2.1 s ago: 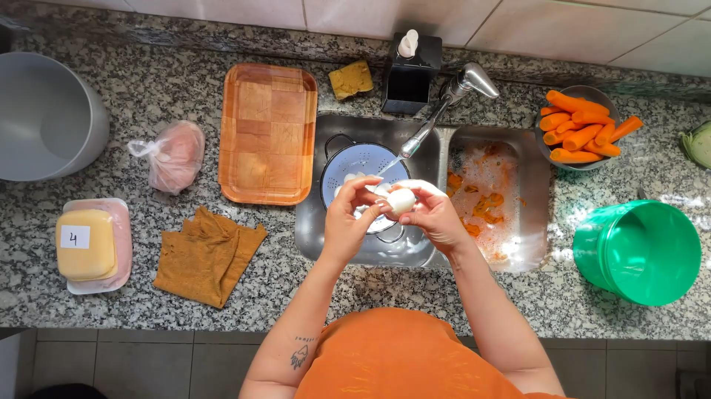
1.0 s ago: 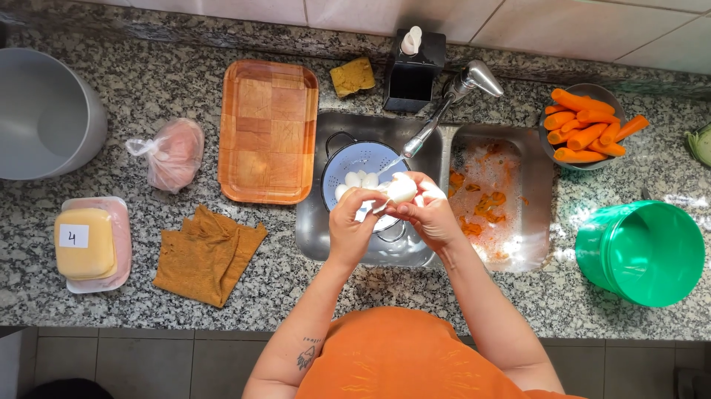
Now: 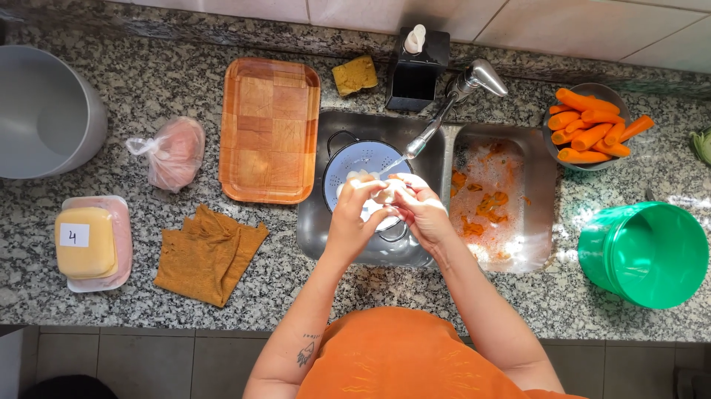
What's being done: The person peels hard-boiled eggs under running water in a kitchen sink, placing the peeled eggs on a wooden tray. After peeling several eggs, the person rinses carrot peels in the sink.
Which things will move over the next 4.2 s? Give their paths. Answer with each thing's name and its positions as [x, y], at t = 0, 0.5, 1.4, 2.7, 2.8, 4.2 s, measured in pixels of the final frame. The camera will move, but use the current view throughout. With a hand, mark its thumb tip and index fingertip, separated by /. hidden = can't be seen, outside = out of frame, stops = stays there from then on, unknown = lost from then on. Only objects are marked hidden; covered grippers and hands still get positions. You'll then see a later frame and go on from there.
white hard-boiled egg: [390, 193] [390, 192] [391, 168] [304, 188] [265, 186] [244, 180]
white hard-boiled egg: hidden hidden hidden [373, 203] [373, 203] [439, 165]
left hand: [391, 206]/[383, 187] [377, 202]/[381, 192] [369, 182]/[372, 180] [349, 199]/[350, 187] [351, 199]/[353, 185] [385, 179]/[380, 156]
right hand: [396, 188]/[395, 178] [396, 187]/[391, 183] [405, 162]/[402, 161] [297, 199]/[292, 178] [262, 192]/[255, 173] [439, 170]/[441, 157]

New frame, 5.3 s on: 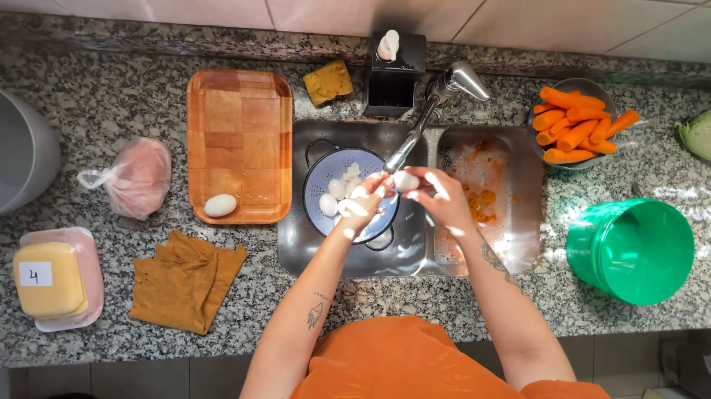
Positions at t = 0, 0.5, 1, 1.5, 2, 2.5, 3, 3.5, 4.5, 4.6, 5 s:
white hard-boiled egg: [405, 181] [431, 174] [374, 181] [390, 228] [389, 229] [387, 220] [386, 220] [380, 202] [377, 177] stops
left hand: [393, 180]/[390, 177] [383, 192]/[379, 180] [362, 184]/[368, 172] [381, 242]/[392, 223] [384, 246]/[389, 227] [386, 228]/[392, 218] [377, 239]/[371, 242] [371, 216]/[372, 191] [367, 182]/[367, 175] stops
right hand: [407, 198]/[410, 172] [430, 183]/[438, 165] [374, 197]/[383, 177] [390, 247]/[400, 217] [392, 250]/[402, 219] [389, 231]/[389, 201] [392, 232]/[387, 203] [389, 208]/[384, 190] [385, 184]/[389, 173] stops

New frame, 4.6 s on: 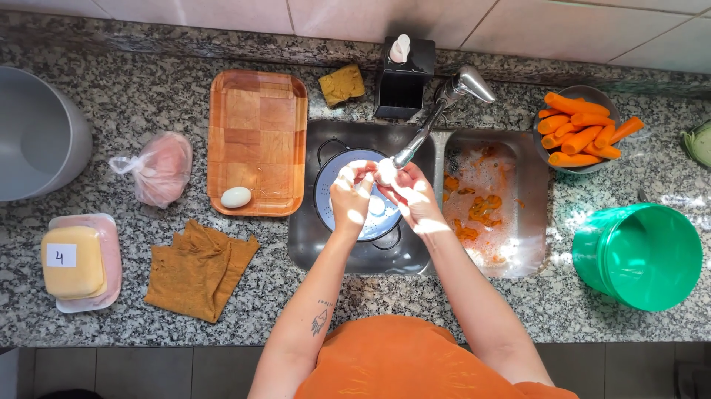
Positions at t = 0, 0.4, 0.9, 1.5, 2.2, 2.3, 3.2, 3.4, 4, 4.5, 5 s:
white hard-boiled egg: [386, 171] [385, 172] [385, 173] [387, 168] [387, 171] [387, 171] [386, 171] [385, 171] [384, 170] [386, 171] [398, 206]
left hand: [374, 173]/[376, 164] [377, 174]/[374, 166] [384, 178]/[380, 163] [384, 179]/[369, 159] [393, 177]/[386, 160] [384, 177]/[378, 164] [383, 178]/[375, 164] [381, 178]/[376, 166] [378, 177]/[368, 167] [385, 181]/[380, 166] [387, 213]/[381, 188]
right hand: [391, 176]/[396, 165] [394, 176]/[393, 167] [395, 176]/[393, 169] [391, 172]/[393, 156] [386, 181]/[391, 157] [387, 182]/[392, 157] [389, 176]/[387, 157] [388, 176]/[385, 159] [390, 169]/[385, 158] [390, 169]/[386, 161] [399, 214]/[402, 188]

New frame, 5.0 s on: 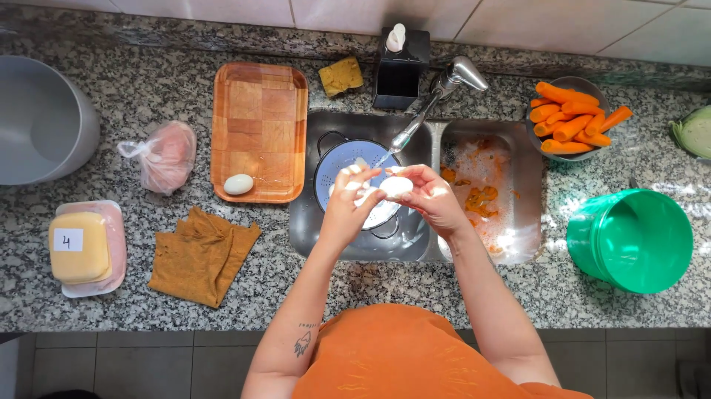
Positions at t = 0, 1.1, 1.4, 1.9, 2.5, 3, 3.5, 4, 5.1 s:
white hard-boiled egg: [396, 187] [386, 158] [393, 163] [387, 164] [395, 161] [392, 161] [397, 159] [407, 157] [393, 161]
left hand: [385, 193]/[379, 170] [382, 159]/[383, 145] [383, 161]/[378, 160] [379, 161]/[378, 157] [385, 161]/[380, 167] [377, 158]/[375, 163] [367, 163]/[378, 156] [382, 155]/[387, 147] [382, 156]/[379, 158]
right hand: [396, 195]/[399, 170] [390, 154]/[387, 158] [395, 158]/[394, 155] [389, 162]/[389, 157] [392, 163]/[398, 152] [389, 166]/[396, 151] [397, 167]/[404, 147] [401, 167]/[411, 142] [384, 164]/[397, 151]

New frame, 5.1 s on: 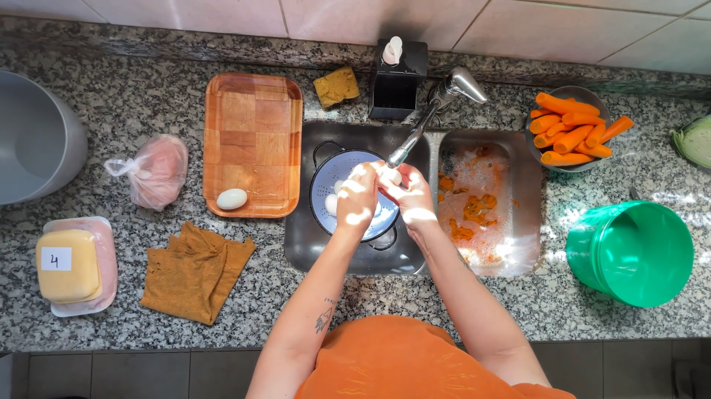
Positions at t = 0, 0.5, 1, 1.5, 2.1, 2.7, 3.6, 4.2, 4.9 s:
white hard-boiled egg: [390, 177] [394, 179] [394, 177] [390, 177] [390, 178] [390, 176] [385, 191] [240, 169] [245, 176]
white hard-boiled egg: [372, 207] [372, 207] [372, 207] [372, 207] [372, 207] [372, 207] [372, 207] [372, 207] [397, 193]
left hand: [379, 174]/[376, 176] [374, 174]/[382, 158] [386, 181]/[385, 174] [377, 174]/[378, 179] [374, 171]/[373, 179] [374, 171]/[379, 161] [373, 196]/[366, 183] [337, 217]/[329, 215] [347, 209]/[347, 205]
right hand: [381, 180]/[394, 166] [385, 191]/[401, 165] [386, 182]/[400, 166] [378, 182]/[394, 165] [377, 181]/[392, 164] [380, 183]/[397, 162] [378, 207]/[387, 179] [234, 186]/[230, 157] [365, 211]/[365, 197]

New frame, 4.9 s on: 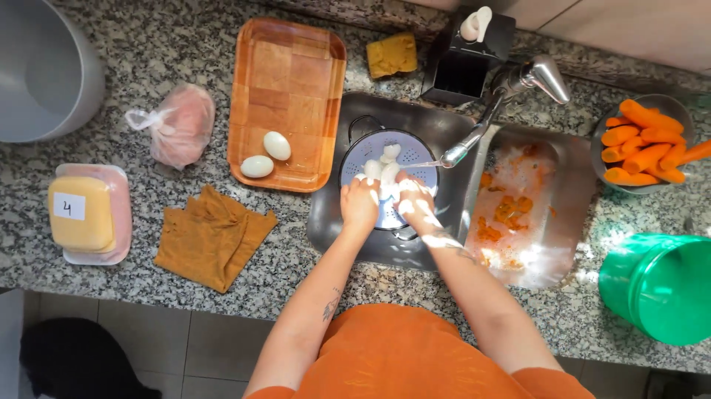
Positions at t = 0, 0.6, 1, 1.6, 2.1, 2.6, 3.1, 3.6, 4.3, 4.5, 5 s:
white hard-boiled egg: [430, 185] [467, 178] [467, 174] [456, 172] [477, 179] [473, 177] [424, 195] [441, 225] [432, 177] [432, 189] [439, 203]
left hand: [375, 193]/[376, 189] [403, 193]/[403, 184] [402, 204]/[406, 193] [427, 171]/[424, 165] [416, 191]/[415, 185] [412, 193]/[413, 185] [428, 203]/[427, 177] [434, 231]/[443, 213] [426, 170]/[428, 163] [426, 190]/[430, 181] [432, 214]/[427, 211]
right hand: [394, 199]/[397, 183] [458, 190]/[466, 170] [461, 182]/[466, 168] [452, 188]/[465, 160] [467, 187]/[484, 178] [479, 185]/[476, 170] [428, 205]/[439, 180] [447, 220]/[453, 201] [445, 175]/[439, 167] [447, 182]/[435, 176] [452, 194]/[436, 188]

